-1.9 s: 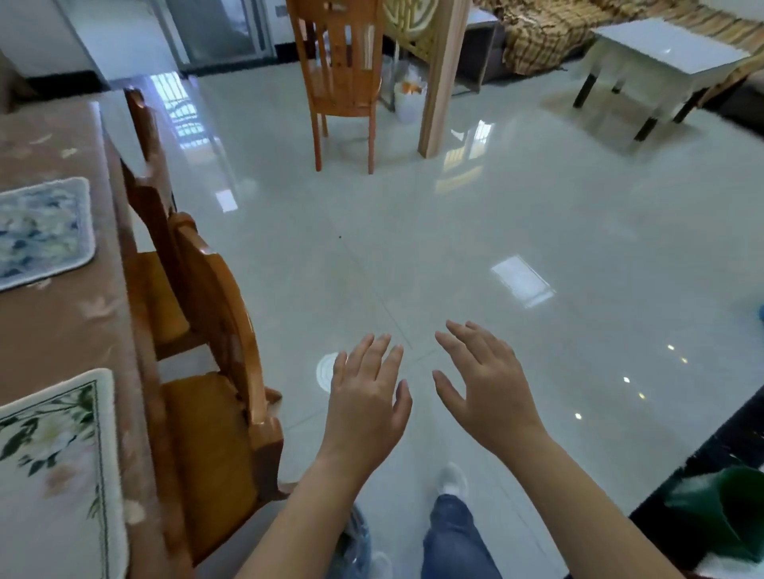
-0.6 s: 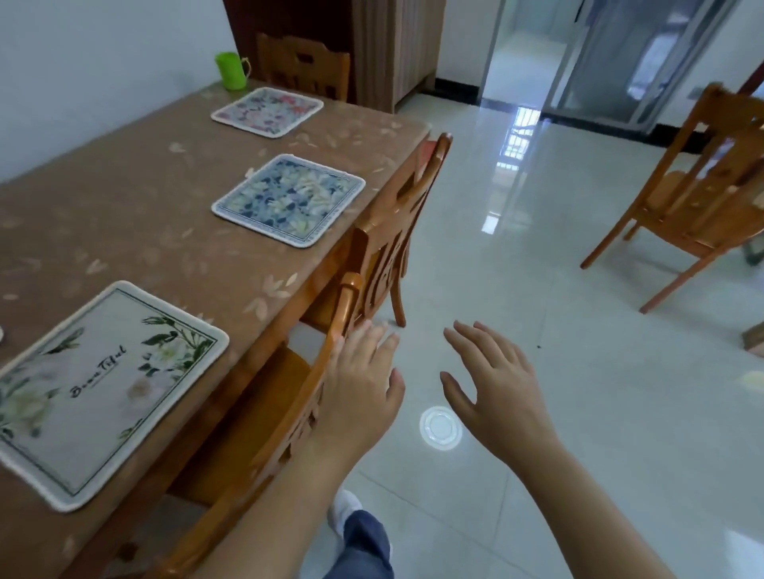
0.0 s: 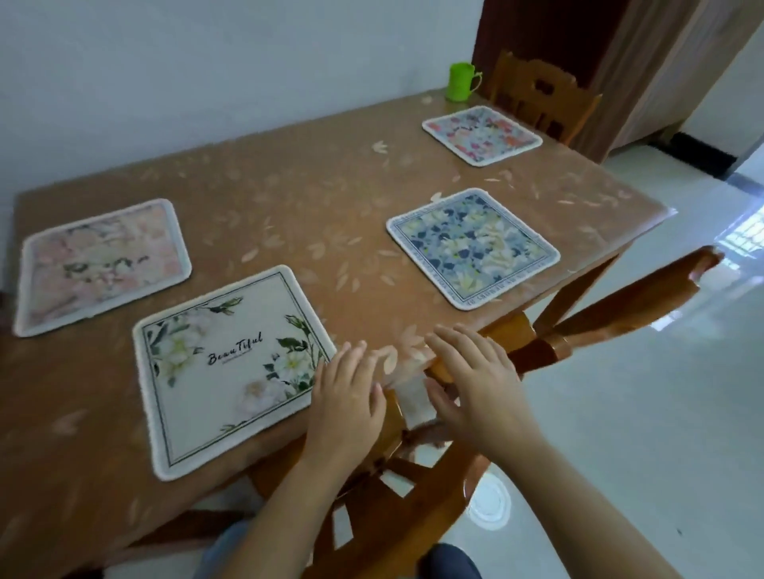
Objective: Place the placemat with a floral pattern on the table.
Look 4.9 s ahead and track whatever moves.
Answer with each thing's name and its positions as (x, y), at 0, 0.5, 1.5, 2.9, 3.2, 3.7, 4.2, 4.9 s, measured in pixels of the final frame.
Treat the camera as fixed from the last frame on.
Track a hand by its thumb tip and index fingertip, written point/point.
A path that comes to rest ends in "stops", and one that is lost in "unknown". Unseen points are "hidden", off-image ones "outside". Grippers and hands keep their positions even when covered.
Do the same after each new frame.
white floral placemat with "Beautiful" lettering: (235, 358) (235, 358) (237, 354) (293, 324) (306, 324) stops
left hand: (375, 389)/(374, 353) (280, 410)/(265, 381) (263, 433)/(243, 406) (303, 392)/(303, 385) (319, 404)/(317, 393) (305, 413)/(303, 406) stops
right hand: (425, 379)/(422, 333) (344, 358)/(329, 328) (286, 422)/(275, 391) (356, 361)/(354, 358) (379, 364)/(376, 359) (384, 362)/(384, 355) (386, 363)/(386, 359) (381, 367)/(381, 359)

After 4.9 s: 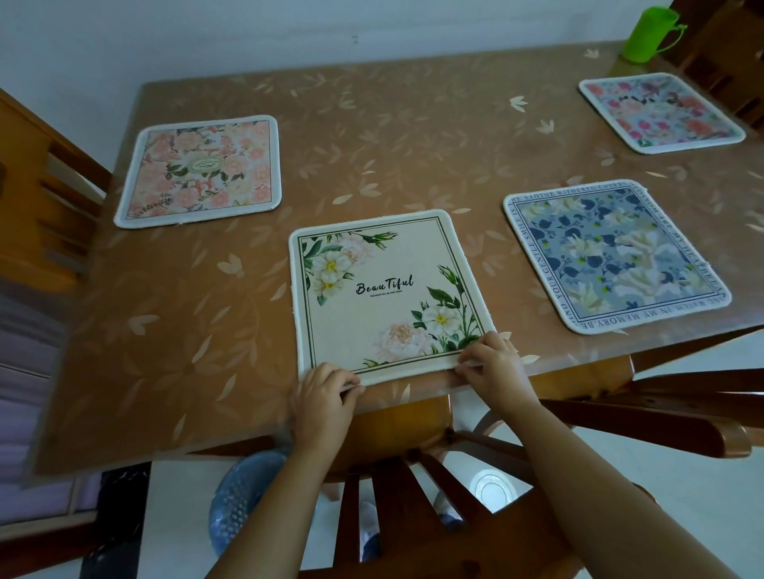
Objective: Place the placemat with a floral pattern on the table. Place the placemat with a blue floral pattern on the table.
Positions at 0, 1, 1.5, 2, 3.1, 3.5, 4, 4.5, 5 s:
left hand: (361, 390)/(357, 385) (372, 302)/(361, 274) (364, 269)/(346, 243) (391, 333)/(374, 300) (594, 305)/(584, 281) (628, 321)/(614, 299) (622, 336)/(617, 313) (625, 323)/(628, 314) (620, 332)/(625, 321)
right hand: (458, 370)/(460, 361) (386, 322)/(381, 279) (385, 266)/(387, 234) (419, 335)/(425, 295) (610, 284)/(603, 257) (666, 311)/(650, 288) (680, 321)/(679, 303) (687, 318)/(692, 306) (706, 318)/(710, 302)

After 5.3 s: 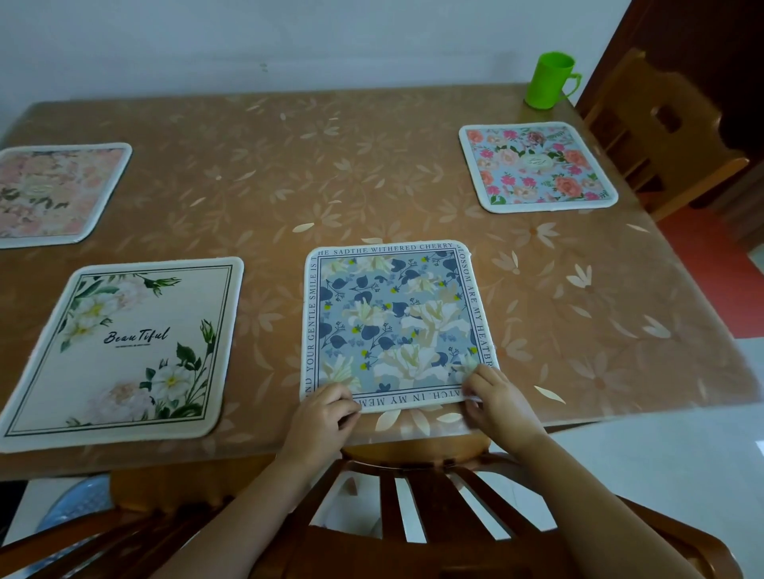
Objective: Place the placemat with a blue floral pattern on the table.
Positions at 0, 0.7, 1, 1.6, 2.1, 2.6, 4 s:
blue floral placemat: (395, 320) (414, 320) stops
left hand: (357, 420)/(357, 412) (377, 415)/(378, 409) (377, 417)/(377, 406) (391, 361)/(392, 327) (392, 284)/(387, 255) (387, 303)/(368, 272) (171, 421)/(163, 376)
right hand: (468, 400)/(467, 391) (484, 406)/(486, 399) (476, 407)/(485, 399) (425, 368)/(436, 319) (407, 284)/(413, 249) (428, 292)/(449, 265) (230, 394)/(252, 339)

